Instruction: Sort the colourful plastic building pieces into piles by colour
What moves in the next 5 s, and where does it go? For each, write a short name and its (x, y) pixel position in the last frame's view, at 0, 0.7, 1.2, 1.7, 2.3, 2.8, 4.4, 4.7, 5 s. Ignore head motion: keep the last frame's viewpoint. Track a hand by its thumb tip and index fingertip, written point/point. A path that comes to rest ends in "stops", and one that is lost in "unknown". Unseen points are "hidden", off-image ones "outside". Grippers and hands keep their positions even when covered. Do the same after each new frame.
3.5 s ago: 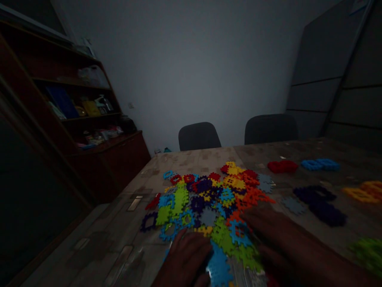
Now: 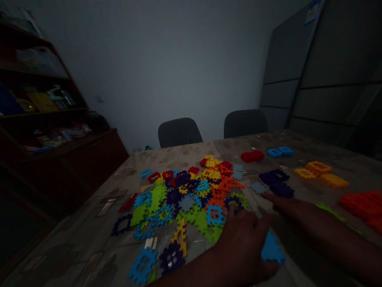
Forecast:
light blue solid square pieces: hidden (261, 253) (260, 253) (256, 249) (257, 248) hidden (256, 248) (260, 263) (250, 279)
light blue window square piece: (143, 265) (143, 265) (143, 265) (143, 265) (147, 267) (149, 243) hidden (209, 285) (201, 284)
left hand: (281, 275)/(271, 218) (234, 273)/(239, 235) (225, 267)/(235, 226) (216, 285)/(230, 269) (128, 283)/(149, 246) (137, 258)/(152, 223) unknown
right hand: (275, 215)/(255, 197) (284, 260)/(241, 221) (281, 261)/(238, 220) (275, 252)/(236, 219) (273, 256)/(244, 219) unknown

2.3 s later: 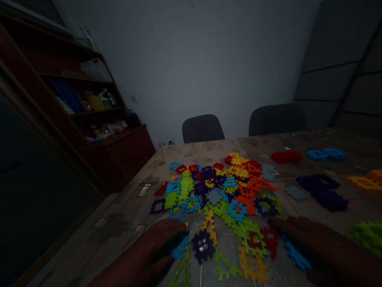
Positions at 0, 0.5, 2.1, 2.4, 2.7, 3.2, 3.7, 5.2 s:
light blue solid square pieces: (295, 255) hidden (293, 254) (299, 270) (292, 281) (295, 277) (301, 280) outside
light blue window square piece: (180, 246) (183, 226) hidden (238, 277) (231, 273) (231, 273) (231, 273) hidden
light blue window square piece: (236, 210) (236, 210) (236, 210) (236, 210) (236, 210) (241, 210) (245, 211) outside
left hand: (166, 255)/(182, 229) (173, 236)/(185, 209) unknown

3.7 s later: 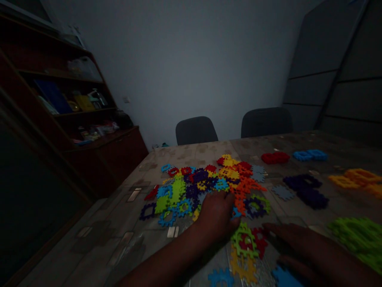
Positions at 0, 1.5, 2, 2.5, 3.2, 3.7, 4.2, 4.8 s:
light blue solid square pieces: (286, 278) outside (290, 282) (281, 272) (283, 276) (287, 278) (291, 284) (292, 286)
light blue window square piece: (236, 212) outside (224, 281) (221, 277) (221, 277) (221, 277) hidden hidden
light blue window square piece: (221, 185) (221, 185) (221, 185) (224, 183) (220, 206) (215, 233) outside outside
left hand: (239, 222)/(233, 206) outside/(229, 264) (227, 282)/(227, 245) (229, 187)/(226, 179) (202, 246)/(231, 240) (206, 248)/(220, 221) outside/(248, 268) outside/(231, 264)

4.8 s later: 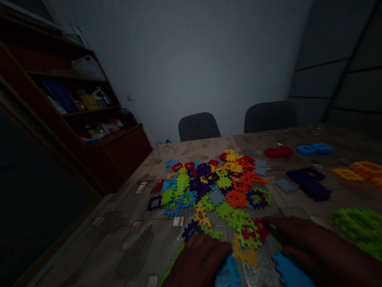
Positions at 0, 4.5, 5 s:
light blue solid square pieces: (291, 271) (313, 158) (315, 155)
right hand: (281, 246)/(263, 222) (309, 155)/(313, 151) unknown

